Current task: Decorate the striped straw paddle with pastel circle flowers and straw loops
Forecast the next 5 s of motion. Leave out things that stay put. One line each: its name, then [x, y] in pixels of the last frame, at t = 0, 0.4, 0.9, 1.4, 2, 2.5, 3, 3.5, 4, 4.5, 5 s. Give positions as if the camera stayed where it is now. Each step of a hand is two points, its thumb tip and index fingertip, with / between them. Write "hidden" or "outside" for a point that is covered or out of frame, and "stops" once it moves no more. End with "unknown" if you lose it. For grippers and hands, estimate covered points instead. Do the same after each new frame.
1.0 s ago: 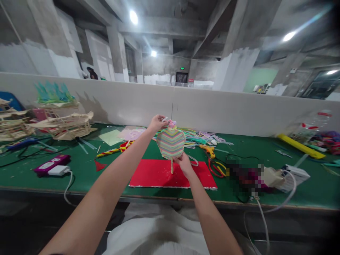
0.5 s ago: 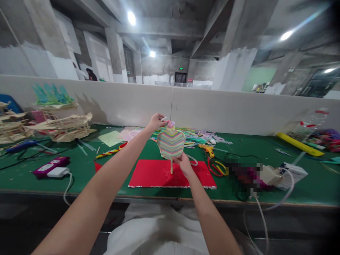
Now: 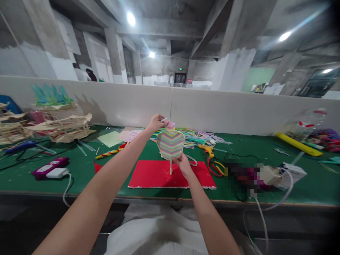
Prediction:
striped straw paddle: [171, 144] [171, 144] [175, 140] [175, 142] [169, 141] [172, 146] [176, 148] [175, 149] [174, 147] [172, 150] [165, 151]
pastel circle flower: [170, 126] [170, 126] [174, 150] [174, 150] [170, 152] [174, 148] [176, 146] [186, 143] [175, 147] [179, 194] [178, 193]
short pale straw strip: [164, 120] [164, 119] [170, 142] [169, 143] [160, 150] [160, 153] [163, 155] [163, 155] [162, 154] [162, 156] [155, 156]
left hand: [168, 124]/[165, 119] [168, 122]/[164, 118] [175, 145]/[171, 142] [172, 145]/[171, 141] [166, 149]/[160, 146] [168, 153]/[161, 148] [172, 156]/[165, 151] [171, 156]/[165, 152] [170, 156]/[163, 150] [168, 157]/[162, 154] [161, 155]/[155, 153]
right hand: [172, 157]/[174, 152] [173, 157]/[175, 152] [175, 155]/[177, 148] [177, 152]/[177, 147] [174, 154]/[182, 145] [180, 147]/[179, 148] [183, 146]/[183, 147] [188, 146]/[189, 146] [184, 148]/[184, 145] [179, 153]/[178, 153] [177, 217]/[171, 214]

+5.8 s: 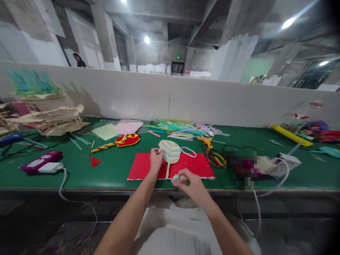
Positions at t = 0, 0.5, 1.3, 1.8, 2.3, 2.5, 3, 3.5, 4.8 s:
striped straw paddle: [170, 152] [167, 154] [168, 152] [172, 161] stops
pastel circle flower: [177, 181] [166, 147] [170, 147] [165, 146] stops
short pale straw strip: [159, 151] [154, 150] [157, 148] [159, 146] [165, 147] [167, 148] [186, 142] [181, 142] [186, 140]
left hand: [162, 150]/[159, 150] [155, 148]/[156, 148] [161, 150]/[157, 146] [152, 146]/[159, 144] [156, 145]/[170, 148] [159, 145]/[171, 149] [169, 155]/[168, 155] [171, 159]/[170, 154] [172, 148]/[173, 148]
right hand: [175, 183]/[176, 179] [171, 146]/[170, 144] [179, 144]/[178, 142] [181, 151]/[181, 149] [177, 151]/[174, 151] [174, 154]/[173, 155] [184, 148]/[184, 145] [175, 154]/[178, 144] [177, 152]/[181, 142]

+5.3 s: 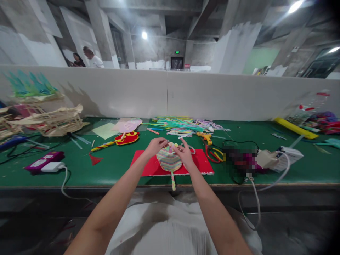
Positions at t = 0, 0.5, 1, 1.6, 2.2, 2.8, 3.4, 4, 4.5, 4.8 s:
left hand: [168, 142]/[169, 145] [169, 145]/[169, 145] [171, 151]/[169, 151] [170, 148]/[167, 146] [168, 147]/[168, 144] [169, 148]/[168, 145] [168, 148]/[168, 144] [168, 148]/[167, 145] [168, 149]/[166, 145] [170, 150]/[168, 146]
right hand: [175, 148]/[180, 138] [174, 149]/[180, 138] [177, 147]/[182, 138] [178, 146]/[183, 137] [178, 146]/[184, 137] [175, 148]/[183, 137] [175, 147]/[174, 142] [173, 149]/[170, 147] stops

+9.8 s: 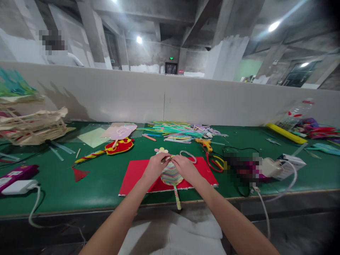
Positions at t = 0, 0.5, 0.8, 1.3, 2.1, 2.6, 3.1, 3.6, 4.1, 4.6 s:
left hand: [168, 160]/[172, 157] [170, 160]/[173, 157] [173, 162]/[176, 158] [173, 160]/[175, 156] [171, 166]/[171, 163] [171, 161]/[173, 160] [167, 160]/[168, 161] [166, 165]/[167, 165] stops
right hand: [173, 161]/[169, 163] [175, 163]/[171, 165] [177, 162]/[174, 165] [176, 159]/[173, 162] [183, 160]/[178, 157] [176, 164]/[176, 149] [172, 161]/[172, 162] [170, 164]/[171, 161] stops

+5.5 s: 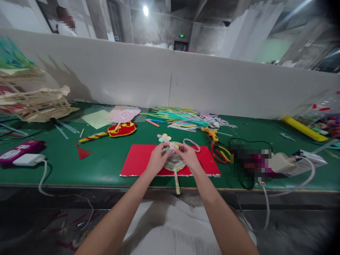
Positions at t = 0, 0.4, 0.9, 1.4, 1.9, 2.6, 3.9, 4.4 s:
pastel circle flower: [173, 147] [174, 142] [173, 143] [174, 143] [174, 143] [173, 141] stops
left hand: [170, 151]/[171, 147] [172, 142]/[172, 140] [171, 143]/[172, 141] [171, 143]/[173, 140] [172, 143]/[173, 140] [169, 141]/[169, 139] stops
right hand: [174, 150]/[175, 148] [175, 142]/[175, 141] [175, 144]/[175, 144] [176, 143]/[176, 145] [176, 143]/[176, 145] [177, 142]/[174, 142] [176, 143]/[175, 142] [177, 142]/[177, 139]

